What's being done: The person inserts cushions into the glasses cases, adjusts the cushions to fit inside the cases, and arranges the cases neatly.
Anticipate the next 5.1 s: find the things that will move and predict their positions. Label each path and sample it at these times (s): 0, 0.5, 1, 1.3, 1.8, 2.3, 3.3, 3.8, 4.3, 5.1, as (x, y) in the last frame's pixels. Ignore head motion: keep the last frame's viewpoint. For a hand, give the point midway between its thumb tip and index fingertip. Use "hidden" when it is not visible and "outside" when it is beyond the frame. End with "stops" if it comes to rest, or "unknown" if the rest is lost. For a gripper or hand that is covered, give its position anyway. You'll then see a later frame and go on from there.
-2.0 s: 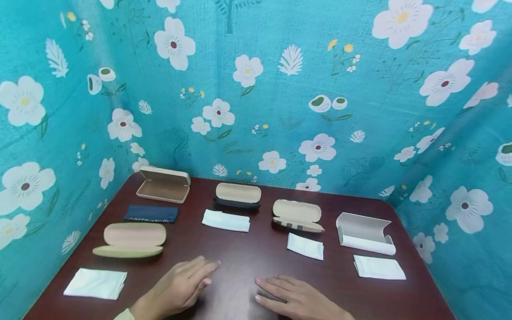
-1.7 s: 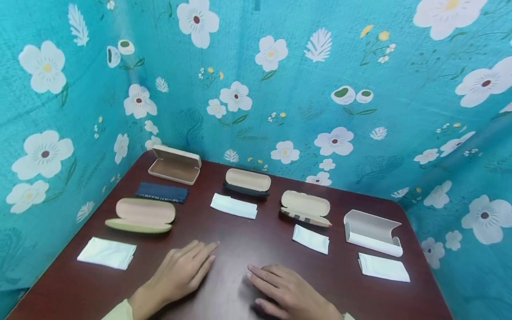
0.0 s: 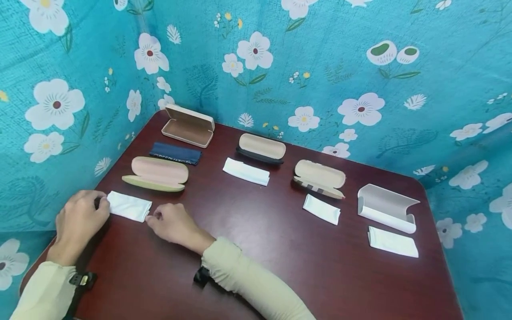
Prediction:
white folded cloth: (129, 206) (128, 205) (130, 205) (130, 207) (129, 208) (127, 209) (136, 206) (141, 198) (143, 189) (153, 176)
left hand: (107, 200) (107, 197) (111, 198) (111, 200) (112, 203) (110, 206) (113, 199) (115, 191) (120, 179) (132, 166)
right hand: (155, 223) (152, 220) (145, 217) (149, 217) (150, 216) (149, 218) (153, 215) (155, 205) (159, 196) (173, 180)

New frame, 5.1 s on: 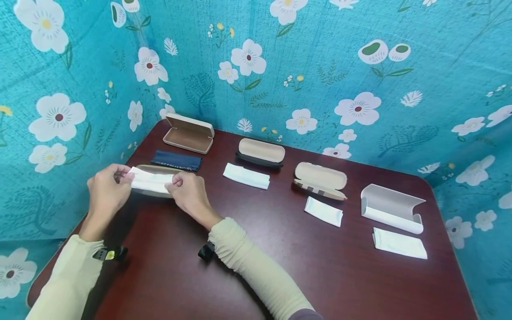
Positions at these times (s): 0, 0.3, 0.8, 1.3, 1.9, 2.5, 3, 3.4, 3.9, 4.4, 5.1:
white folded cloth: (150, 181) (154, 180) (155, 182) (155, 191) (156, 194) (156, 189) (161, 191) (156, 192) (157, 191) (156, 190) hidden
left hand: (133, 173) (136, 170) (140, 174) (142, 184) (145, 187) (138, 180) (152, 168) (159, 185) (159, 185) (158, 186) (154, 191)
right hand: (172, 186) (174, 185) (175, 188) (177, 197) (176, 199) (178, 186) (169, 183) (167, 187) (170, 185) (168, 189) (168, 191)

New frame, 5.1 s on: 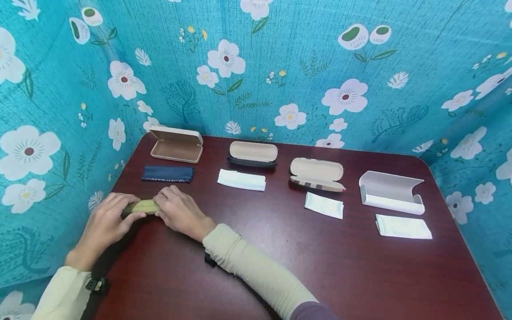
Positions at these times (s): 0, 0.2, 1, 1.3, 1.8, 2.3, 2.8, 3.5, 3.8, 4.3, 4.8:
green glasses case: (144, 208) (142, 210) (143, 217) (150, 219) stops
left hand: (144, 209) (142, 213) (141, 223) (148, 213) (150, 194) (156, 182) (155, 179) (146, 171) (144, 176) stops
right hand: (159, 206) (158, 211) (156, 229) (160, 217) (175, 195) (187, 187) (188, 183) (191, 181) (190, 178) stops

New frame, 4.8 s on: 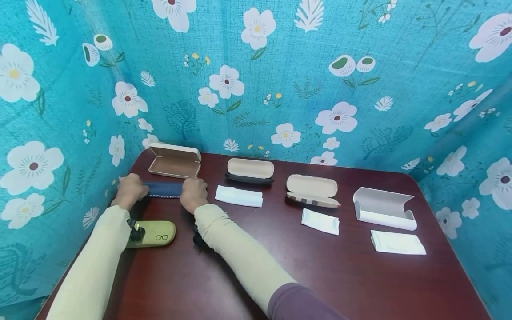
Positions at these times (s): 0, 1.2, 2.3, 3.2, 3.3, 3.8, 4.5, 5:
navy blue folded cloth: (164, 190) (165, 191) (167, 178) (173, 167) stops
left hand: (145, 192) (145, 193) (145, 174) (154, 161) (155, 160) (157, 160) (157, 164) (161, 167)
right hand: (191, 192) (191, 192) (194, 180) (197, 170) (197, 168) (199, 164) (201, 167) (197, 167)

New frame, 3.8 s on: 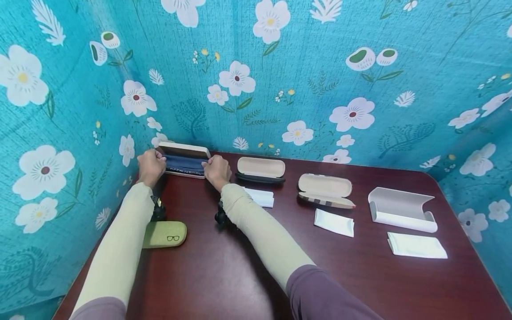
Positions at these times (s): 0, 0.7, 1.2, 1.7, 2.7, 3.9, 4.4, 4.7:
left hand: (166, 160) (167, 163) (170, 166) (170, 169) (185, 143) (185, 158) (179, 169) (179, 171)
right hand: (209, 163) (211, 166) (206, 167) (205, 172) (202, 152) (200, 166) (201, 169) (199, 174)

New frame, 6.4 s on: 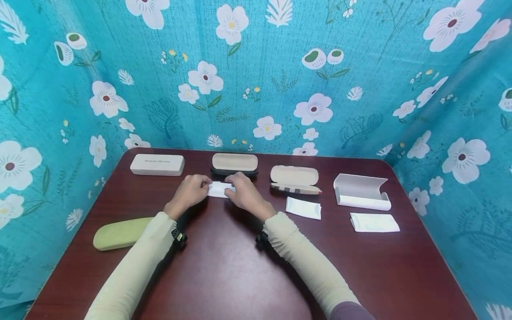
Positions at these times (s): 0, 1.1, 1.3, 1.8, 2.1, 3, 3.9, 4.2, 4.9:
white folded cloth: (220, 189) (223, 186) (224, 187) (223, 187) (221, 186) (220, 188) (219, 185) (219, 180) (221, 163)
left hand: (213, 183) (205, 188) (207, 188) (208, 188) (208, 188) (207, 190) (207, 185) (208, 179) (207, 163)
right hand: (230, 185) (249, 190) (248, 189) (247, 192) (245, 193) (246, 194) (245, 188) (245, 182) (248, 164)

